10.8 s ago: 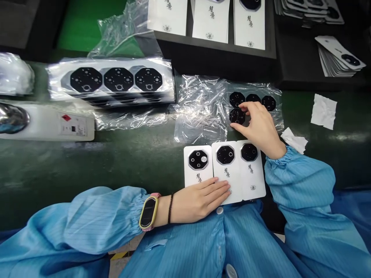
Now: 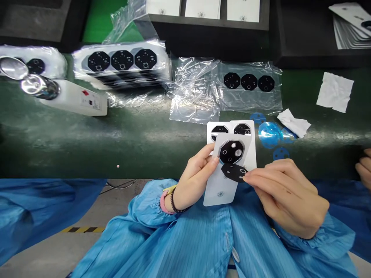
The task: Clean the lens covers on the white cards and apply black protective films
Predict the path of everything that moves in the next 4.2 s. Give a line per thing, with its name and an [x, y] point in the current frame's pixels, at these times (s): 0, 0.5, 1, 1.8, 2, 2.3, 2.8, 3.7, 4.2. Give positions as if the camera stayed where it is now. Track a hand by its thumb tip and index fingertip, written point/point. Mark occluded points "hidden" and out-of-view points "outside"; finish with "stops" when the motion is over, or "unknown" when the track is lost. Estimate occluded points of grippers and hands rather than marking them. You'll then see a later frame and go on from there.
white phone back card: [226, 170] [221, 165] [225, 184] [229, 185] [228, 185] [228, 185] [229, 185] [228, 175] [230, 175]
black octagonal film: [235, 172] [241, 189] [236, 160] [239, 161] [238, 161] [238, 161] [238, 161] [241, 161] [237, 155]
left hand: [227, 155]/[231, 149] [219, 146]/[218, 135] [228, 173]/[227, 133] [236, 174]/[233, 138] [235, 174]/[233, 138] [233, 173]/[234, 138] [233, 174]/[235, 138] [233, 170]/[229, 131] [235, 173]/[232, 134]
right hand: [254, 174]/[242, 182] [260, 185]/[248, 195] [244, 148]/[241, 151] [246, 149]/[244, 153] [245, 148]/[243, 152] [244, 149]/[241, 151] [246, 149]/[243, 153] [249, 151]/[248, 157] [244, 143]/[244, 148]

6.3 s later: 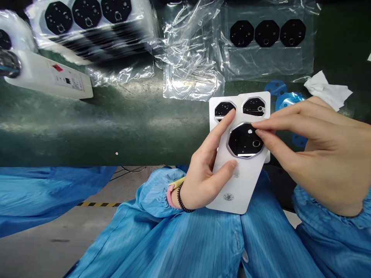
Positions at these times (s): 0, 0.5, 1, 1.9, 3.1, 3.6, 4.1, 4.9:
white phone back card: [237, 164] [237, 162] [242, 162] [245, 176] [244, 178] [232, 164] [232, 155] [233, 161]
black octagonal film: [246, 140] [246, 142] [246, 149] [256, 161] [251, 146] [238, 138] [232, 124] [236, 139]
crumpled white wipe: [328, 90] [328, 90] [328, 90] [328, 90] [328, 90] [328, 90] [331, 80] [235, 150]
left hand: [248, 162]/[243, 105] [243, 163]/[239, 105] [235, 163]/[242, 116] [236, 169]/[262, 136] [245, 157]/[244, 125] [237, 139]/[234, 124] [240, 141]/[235, 116] [245, 160]/[243, 115]
right hand: [261, 124]/[249, 131] [261, 136]/[251, 137] [267, 152]/[251, 146] [263, 148]/[258, 142] [264, 146]/[251, 134] [269, 131]/[264, 121] [318, 77]/[308, 83] [235, 166]/[221, 157]

